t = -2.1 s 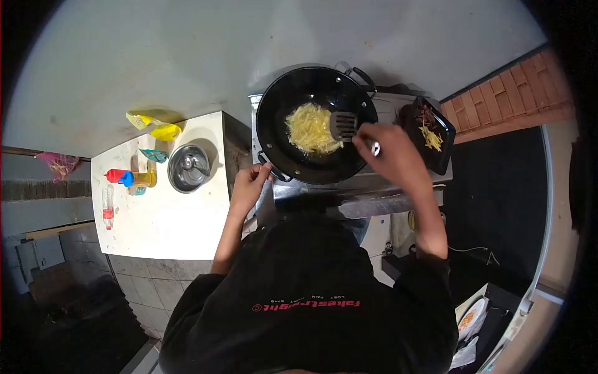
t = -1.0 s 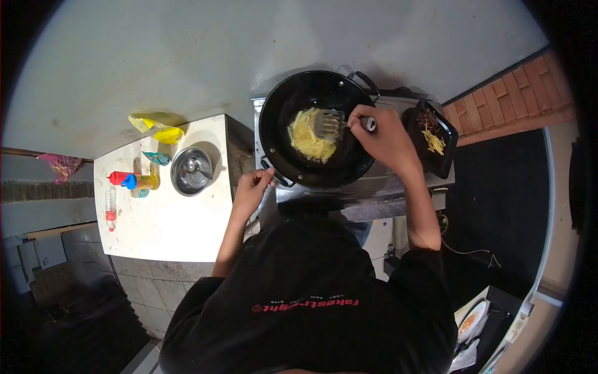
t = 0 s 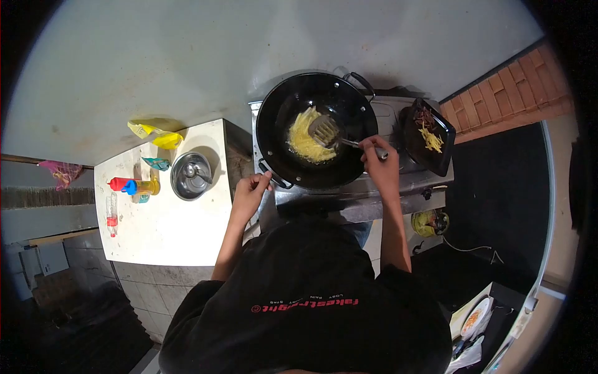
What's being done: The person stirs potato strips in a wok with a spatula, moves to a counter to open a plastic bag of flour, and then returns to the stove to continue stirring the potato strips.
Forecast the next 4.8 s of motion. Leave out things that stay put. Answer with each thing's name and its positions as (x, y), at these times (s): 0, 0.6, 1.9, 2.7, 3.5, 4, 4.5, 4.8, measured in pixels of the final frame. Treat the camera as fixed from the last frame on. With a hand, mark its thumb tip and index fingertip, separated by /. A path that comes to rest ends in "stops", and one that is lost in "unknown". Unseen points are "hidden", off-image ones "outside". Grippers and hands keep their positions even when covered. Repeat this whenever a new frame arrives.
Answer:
metal slotted spatula: (342, 140) (333, 150) (340, 154) (331, 163) (334, 156) (335, 156) (328, 146) (333, 153)
right hand: (366, 142)/(362, 147) (341, 152)/(345, 155) (355, 153)/(356, 156) (347, 178)/(347, 176) (352, 162)/(350, 166) (346, 160)/(351, 167) (340, 151)/(344, 157) (345, 152)/(347, 156)

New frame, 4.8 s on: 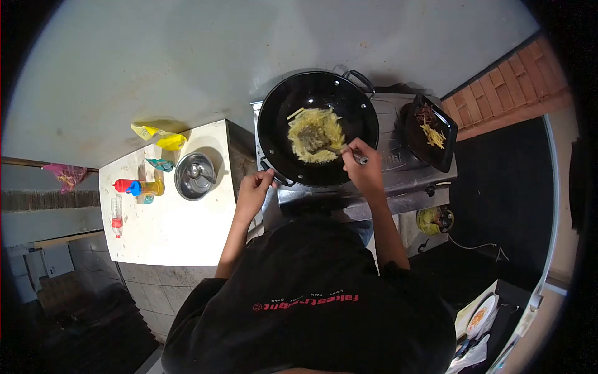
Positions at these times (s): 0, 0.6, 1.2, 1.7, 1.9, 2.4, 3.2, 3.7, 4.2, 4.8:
metal slotted spatula: (332, 149) (319, 125) (337, 122) (335, 121) (343, 132) (339, 150) (339, 152) (334, 149) stops
left hand: (273, 170)/(274, 187) (273, 170)/(273, 188) (273, 170)/(274, 188) (272, 170)/(273, 189) (273, 170)/(274, 188) (274, 170)/(274, 187) (268, 168)/(265, 178) (373, 190)/(379, 166) (394, 209)/(394, 204) (439, 282)/(438, 288)
right hand: (346, 149)/(348, 153) (331, 123)/(336, 131) (352, 118)/(356, 124) (347, 120)/(352, 128) (353, 125)/(358, 133) (355, 154)/(354, 155) (370, 182)/(373, 169) (407, 213)/(412, 204) (376, 241)/(395, 216) (429, 292)/(449, 280)

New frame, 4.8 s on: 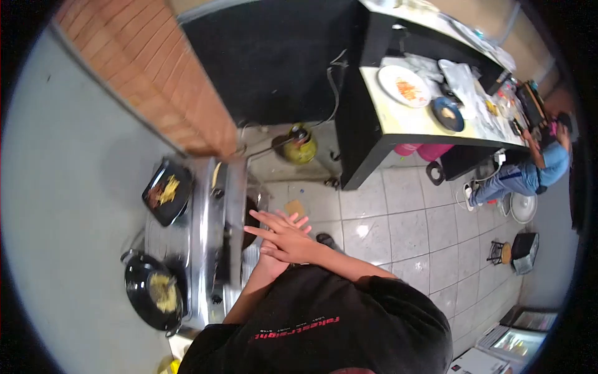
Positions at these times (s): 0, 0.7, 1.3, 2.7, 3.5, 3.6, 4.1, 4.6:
clear plastic bag of flour: (462, 84) (462, 84) (462, 84) (469, 92) (476, 85) (475, 85) (473, 87) (473, 97)
left hand: (270, 224)/(291, 214) (381, 136)/(384, 138) (411, 107)/(413, 110) (461, 77)/(458, 80) (469, 75)/(467, 75) (473, 78)/(470, 77) (481, 89)/(492, 90) (470, 89)/(472, 88)
right hand: (263, 251)/(248, 229) (412, 162)/(412, 153) (450, 110)/(451, 106) (480, 99)/(477, 98) (482, 95)/(485, 87) (476, 96)/(480, 86) (473, 94)/(475, 86) (473, 99)/(472, 92)

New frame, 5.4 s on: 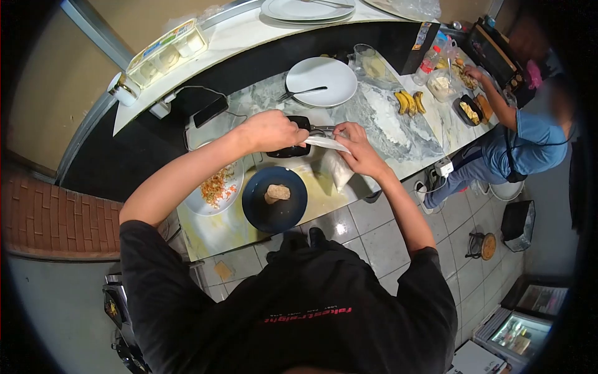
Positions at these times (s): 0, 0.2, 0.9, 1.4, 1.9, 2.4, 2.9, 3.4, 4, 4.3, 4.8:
clear plastic bag of flour: (335, 161) (338, 161) (343, 156) (349, 148) (325, 147) (311, 170) (323, 173) (328, 150) (331, 132) (333, 132) (328, 142)
left hand: (302, 149)/(292, 135) (297, 146)/(288, 134) (301, 125)/(300, 120) (307, 142)/(298, 146) (327, 174)/(333, 183) (298, 142)/(295, 136) (300, 123)/(307, 119) (315, 119)/(326, 121) (324, 127)/(307, 111) (343, 150)/(339, 138) (331, 152)/(330, 145)
right hand: (340, 152)/(334, 143) (342, 153)/(336, 142) (342, 138)/(338, 139) (348, 138)/(348, 130) (333, 129)/(326, 121) (319, 163)/(320, 158) (320, 157)/(318, 155) (327, 126)/(324, 121) (340, 121)/(339, 117) (341, 125)/(341, 123) (334, 140)/(334, 135)

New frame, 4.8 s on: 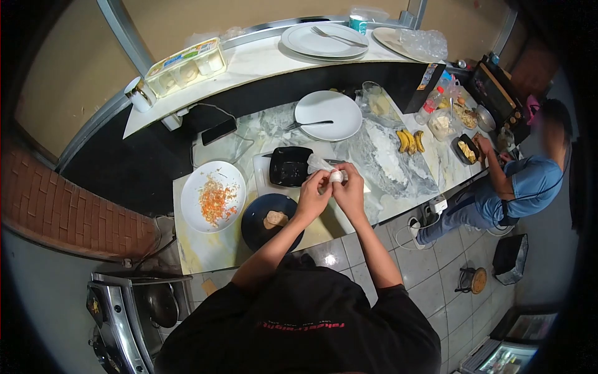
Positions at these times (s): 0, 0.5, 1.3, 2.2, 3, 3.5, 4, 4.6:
clear plastic bag of flour: (331, 176) (322, 176) (325, 188) (343, 199) (340, 207) (343, 202) (349, 192) (353, 196)
left hand: (332, 186)/(332, 178) (317, 173)/(315, 166) (319, 177)/(319, 174) (345, 186)/(346, 193) (349, 191)/(344, 183) (348, 186)/(343, 174) (348, 185)/(344, 180) (355, 188)/(348, 184)
right hand: (336, 174)/(337, 170) (324, 175)/(321, 175) (329, 183)/(329, 179) (346, 194)/(348, 188) (357, 168)/(354, 171) (351, 166)/(347, 174) (349, 169)/(348, 168) (358, 164)/(357, 169)

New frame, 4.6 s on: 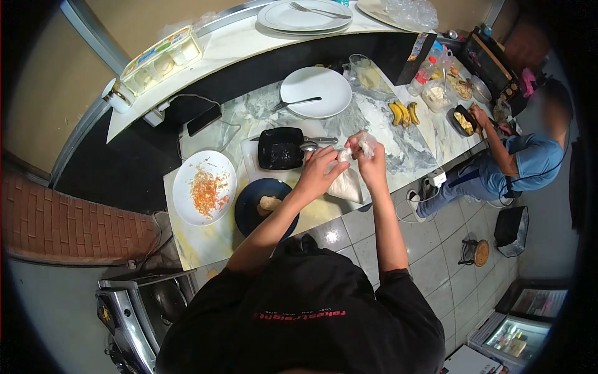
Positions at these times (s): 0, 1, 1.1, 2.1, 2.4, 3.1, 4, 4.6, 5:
clear plastic bag of flour: (347, 176) (358, 158) (360, 152) (358, 142) (358, 142) hidden hidden hidden hidden
left hand: (348, 167)/(340, 163) (351, 159)/(341, 137) (342, 161)/(332, 142) (180, 303)/(197, 307) (183, 362)/(187, 359) outside outside outside outside
right hand: (349, 141)/(348, 146) (361, 151)/(361, 141) (367, 144)/(367, 136) (222, 272)/(215, 270) (180, 342)/(176, 341) outside (132, 370)/(129, 365) (128, 367)/(124, 361) (115, 370)/(112, 368)

